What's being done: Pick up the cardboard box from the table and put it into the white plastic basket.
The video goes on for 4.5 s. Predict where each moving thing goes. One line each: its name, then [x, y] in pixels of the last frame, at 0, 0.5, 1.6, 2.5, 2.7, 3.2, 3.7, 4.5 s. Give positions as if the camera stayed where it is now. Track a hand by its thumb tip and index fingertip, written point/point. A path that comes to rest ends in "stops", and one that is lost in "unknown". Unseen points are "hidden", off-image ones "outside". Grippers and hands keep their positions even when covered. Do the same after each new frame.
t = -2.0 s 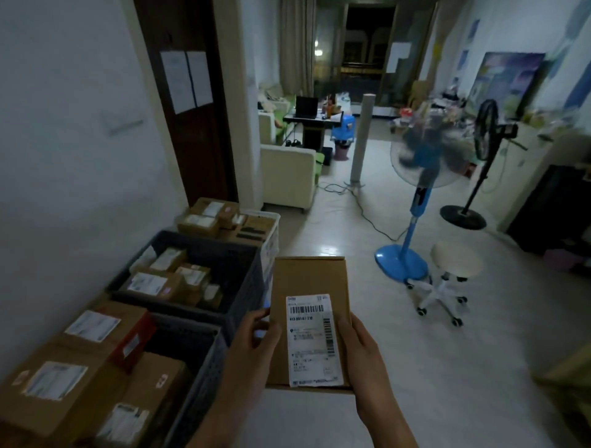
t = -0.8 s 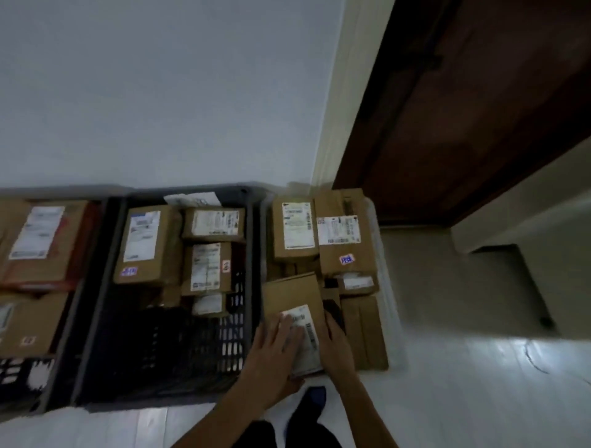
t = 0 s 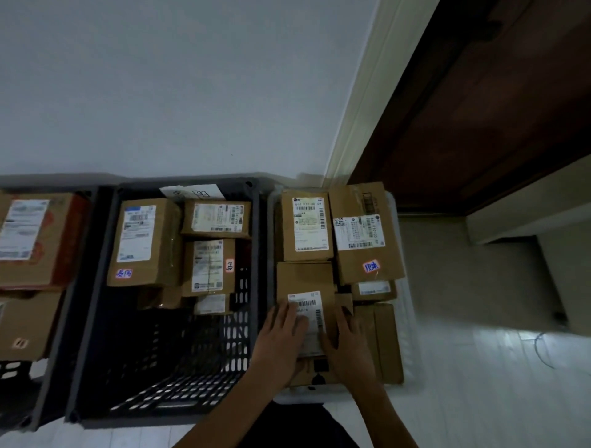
taped cardboard box with purple sticker: [365, 232] [365, 232] [359, 231] [353, 231] stops
left hand: [292, 348]/[300, 315] [294, 385]/[293, 331] [336, 223]/[309, 201] [317, 223]/[300, 204] [310, 229]/[301, 205] [299, 252]/[301, 222] [299, 280]/[295, 244] [293, 174]/[251, 91]
right hand: [319, 331]/[333, 304] [381, 266]/[400, 251] [370, 253]/[382, 233] [367, 250]/[377, 228] [367, 250]/[376, 231] [364, 250]/[378, 232] [356, 254]/[377, 228] [374, 166]/[392, 107]

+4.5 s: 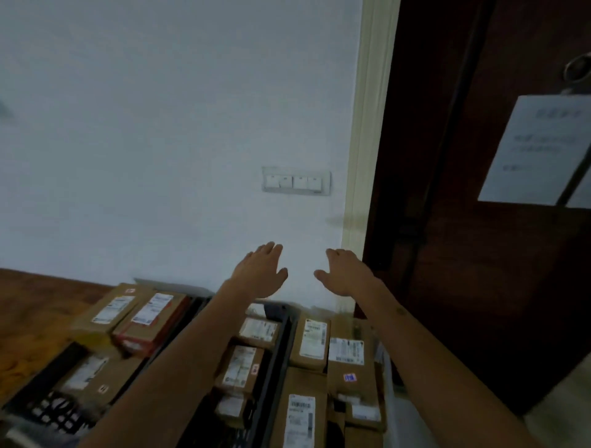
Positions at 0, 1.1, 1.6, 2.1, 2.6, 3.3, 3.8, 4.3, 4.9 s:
right hand: [316, 268]/[330, 253] outside outside outside outside outside outside outside outside

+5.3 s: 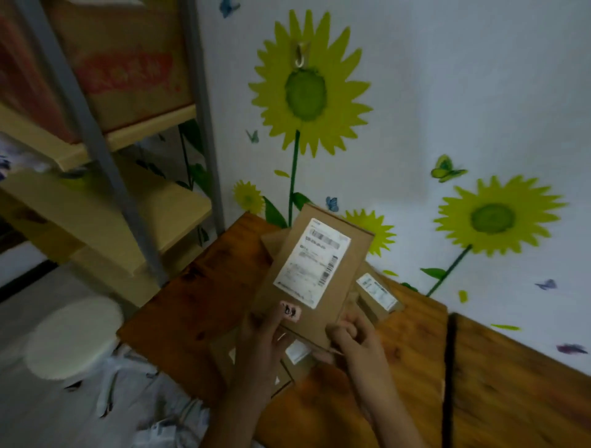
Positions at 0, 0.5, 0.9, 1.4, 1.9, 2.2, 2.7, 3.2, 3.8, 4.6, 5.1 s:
flat cardboard box with red-edged sticker: [312, 275] [513, 428] outside outside outside outside outside outside outside outside outside
left hand: [289, 317]/[287, 308] outside/[409, 393] outside outside outside outside outside outside outside outside outside
right hand: [326, 332]/[327, 321] outside/[544, 397] outside outside outside outside outside outside outside outside outside

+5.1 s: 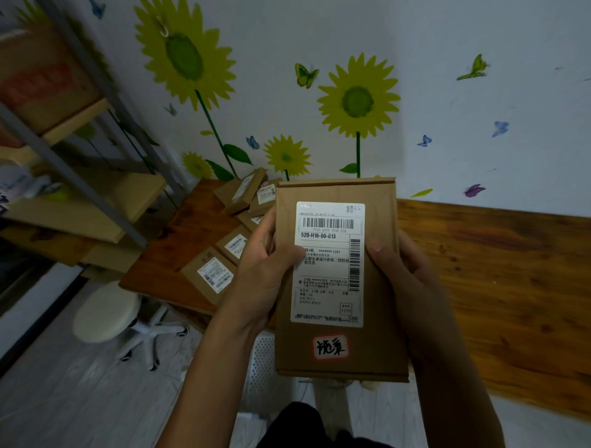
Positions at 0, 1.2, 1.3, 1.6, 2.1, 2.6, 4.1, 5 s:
flat cardboard box with red-edged sticker: [339, 278] [342, 269] [342, 270] [348, 269] [349, 269] [351, 267] [347, 276] [303, 255]
left hand: [308, 252]/[307, 203] [310, 259]/[313, 207] [311, 260]/[314, 209] [324, 267]/[320, 212] [324, 270]/[319, 214] [323, 279]/[316, 220] [313, 246]/[309, 248] [274, 227]/[286, 214]
right hand: [377, 248]/[362, 224] [384, 240]/[372, 218] [382, 239]/[371, 217] [386, 238]/[376, 217] [388, 238]/[380, 217] [389, 238]/[381, 217] [382, 245]/[375, 227] [355, 250]/[351, 234]

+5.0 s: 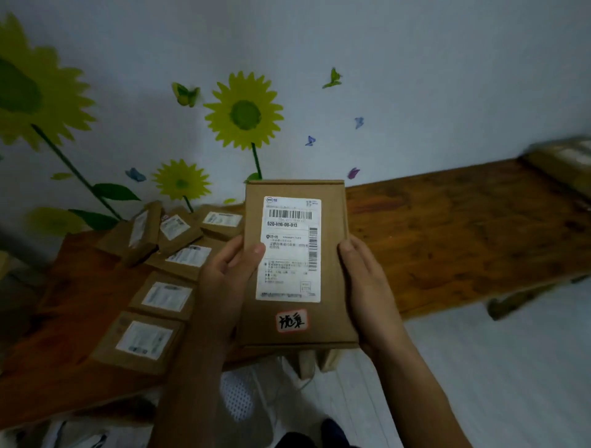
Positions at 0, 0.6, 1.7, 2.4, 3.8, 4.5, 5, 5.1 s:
flat cardboard box with red-edged sticker: [297, 263] outside outside outside outside outside outside outside
left hand: [260, 247]/[264, 231] outside outside outside outside outside outside outside
right hand: [345, 242]/[331, 230] outside outside outside outside outside outside outside

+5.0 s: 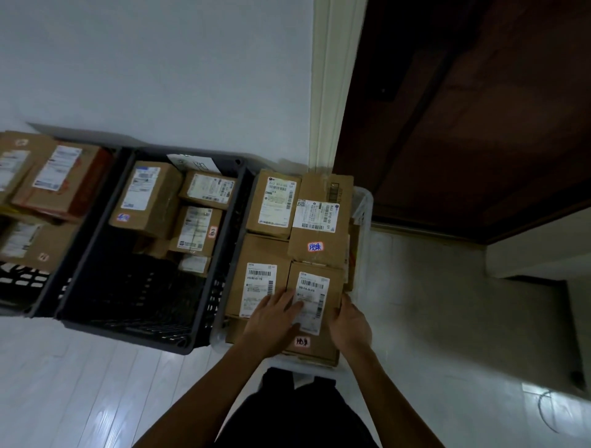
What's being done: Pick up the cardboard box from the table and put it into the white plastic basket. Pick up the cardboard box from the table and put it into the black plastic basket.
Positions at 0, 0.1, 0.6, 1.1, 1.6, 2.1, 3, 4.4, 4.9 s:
flat cardboard box with red-edged sticker: [312, 311] [312, 312] [328, 349] [328, 349] hidden hidden hidden hidden hidden
left hand: [301, 322]/[301, 296] [301, 318]/[301, 295] [302, 248]/[297, 219] [294, 79]/[270, 6] unknown
right hand: [330, 300]/[336, 292] [330, 298]/[338, 293] [349, 234]/[351, 232] [349, 80]/[369, 29] unknown

